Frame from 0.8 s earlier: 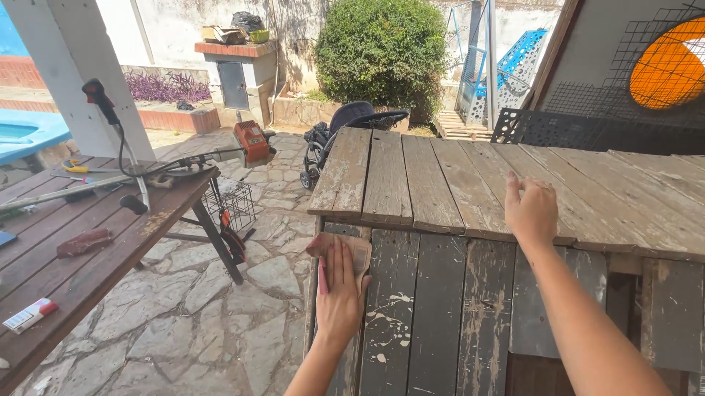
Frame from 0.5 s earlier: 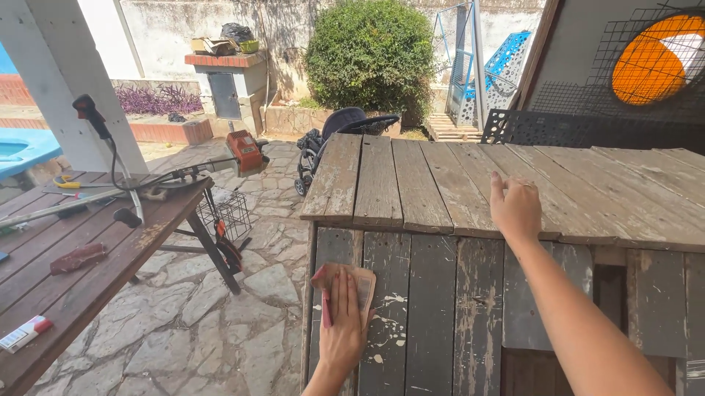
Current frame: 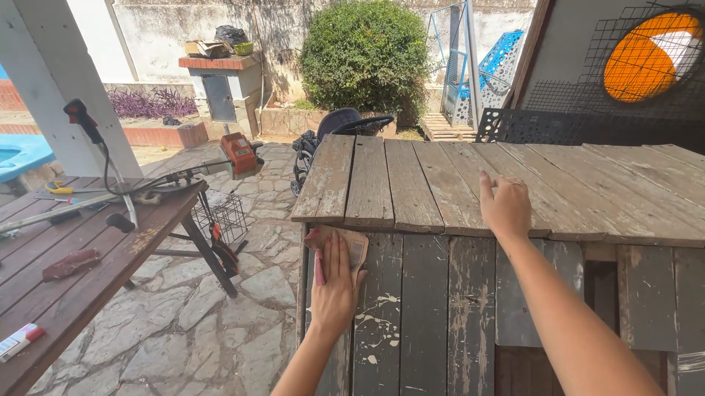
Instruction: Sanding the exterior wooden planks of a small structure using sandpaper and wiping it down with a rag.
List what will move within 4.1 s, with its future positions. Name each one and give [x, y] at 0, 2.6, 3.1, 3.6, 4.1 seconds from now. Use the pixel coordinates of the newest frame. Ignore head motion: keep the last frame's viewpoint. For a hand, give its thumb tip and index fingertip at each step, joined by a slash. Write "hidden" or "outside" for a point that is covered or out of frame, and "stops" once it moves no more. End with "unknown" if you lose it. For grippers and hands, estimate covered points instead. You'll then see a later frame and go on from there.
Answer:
folded red sandpaper sheet: [337, 249] outside outside outside outside
left hand: [368, 277]/[343, 246] outside outside outside outside
right hand: [482, 173]/[485, 202] outside outside outside outside

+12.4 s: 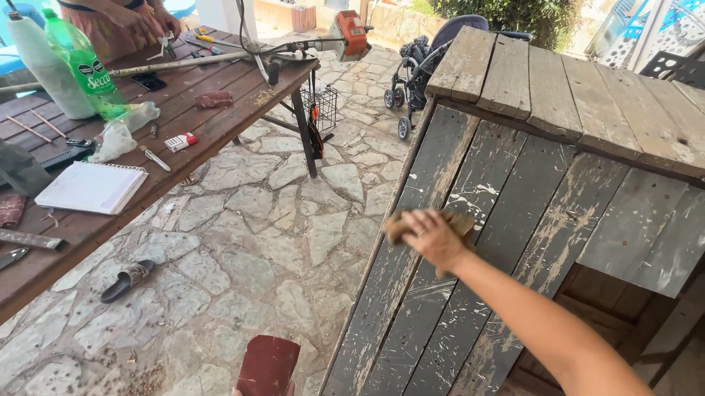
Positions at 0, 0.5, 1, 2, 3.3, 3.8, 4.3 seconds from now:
folded red sandpaper sheet: hidden hidden hidden [450, 130] [435, 143] [441, 140] [437, 171]
brown knitted rag: [432, 229] [409, 271] outside [702, 158] hidden hidden [683, 150]
right hand: [407, 241]/[407, 239] [387, 265]/[390, 266] [687, 99]/[704, 83] [665, 115]/[679, 118] unknown

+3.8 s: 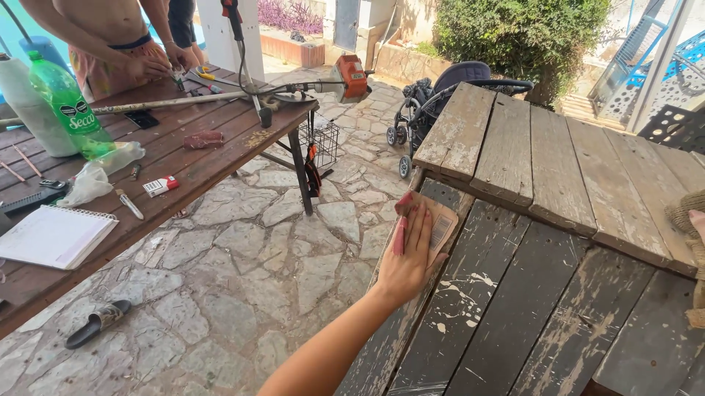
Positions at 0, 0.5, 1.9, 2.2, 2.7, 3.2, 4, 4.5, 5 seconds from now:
folded red sandpaper sheet: [425, 223] [419, 258] [428, 199] [438, 205] [442, 231] [405, 279] [392, 284] [380, 272] [396, 242]
left hand: [445, 266]/[425, 224] [445, 289]/[426, 245] [453, 243]/[430, 200] [464, 240]/[443, 202] [464, 274]/[444, 234] [436, 301]/[411, 264] [418, 307]/[400, 270] [390, 290]/[387, 257] [409, 278]/[398, 240]

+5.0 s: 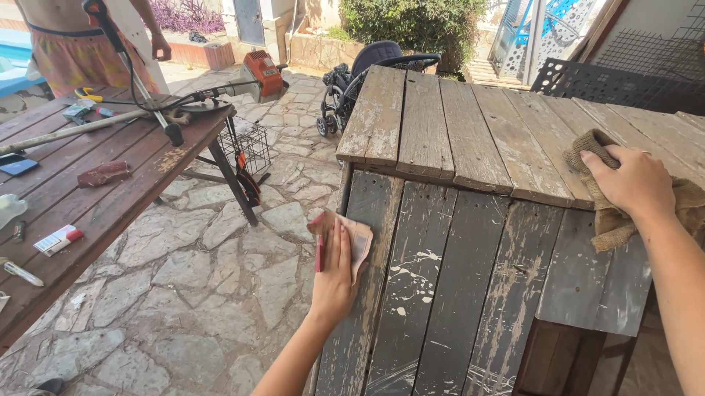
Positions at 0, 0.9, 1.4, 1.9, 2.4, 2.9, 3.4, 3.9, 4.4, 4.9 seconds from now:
folded red sandpaper sheet: [342, 240] [367, 233] [365, 279] [354, 265] [367, 227] [365, 201] [367, 264] [362, 367] [373, 356] [378, 363]
brown knitted rag: [620, 192] [628, 195] [631, 193] [628, 192] [627, 191] [631, 194] [633, 194] [658, 211] stops
left hand: [363, 271]/[343, 237] [396, 267]/[370, 233] [391, 291]/[369, 257] [384, 283]/[358, 247] [397, 264]/[370, 227] [388, 231]/[377, 199] [356, 263]/[371, 245] [337, 359]/[371, 345] [298, 383]/[317, 345] [409, 395]/[400, 350]
right hand: [583, 152]/[599, 150] [586, 153]/[600, 152] [589, 150]/[602, 148] [587, 150]/[599, 149] [587, 152]/[599, 153] [590, 153]/[598, 157] [590, 155]/[605, 153] [491, 245]/[496, 215] [401, 326]/[396, 323] [397, 340]/[390, 335]

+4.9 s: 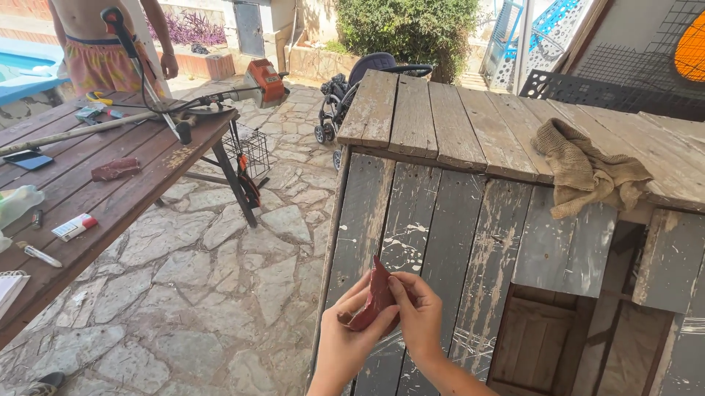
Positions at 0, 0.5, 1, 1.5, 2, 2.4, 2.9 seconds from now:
folded red sandpaper sheet: [372, 297] [345, 218] [360, 199] [362, 192] [351, 236] [343, 271] [298, 319]
brown knitted rag: [587, 168] [587, 168] [560, 163] [562, 162] [566, 163] [559, 163] [567, 170]
left hand: [397, 314]/[391, 284] [360, 234]/[351, 203] [387, 218]/[372, 186] [385, 220]/[372, 189] [374, 243]/[364, 214] [359, 283]/[356, 259] [306, 330]/[309, 327]
right hand: [388, 281]/[383, 279] [510, 180]/[507, 171] [561, 130]/[569, 136] [562, 135]/[567, 138] [564, 135]/[571, 135] [561, 136]/[567, 139] [567, 137]/[571, 139]

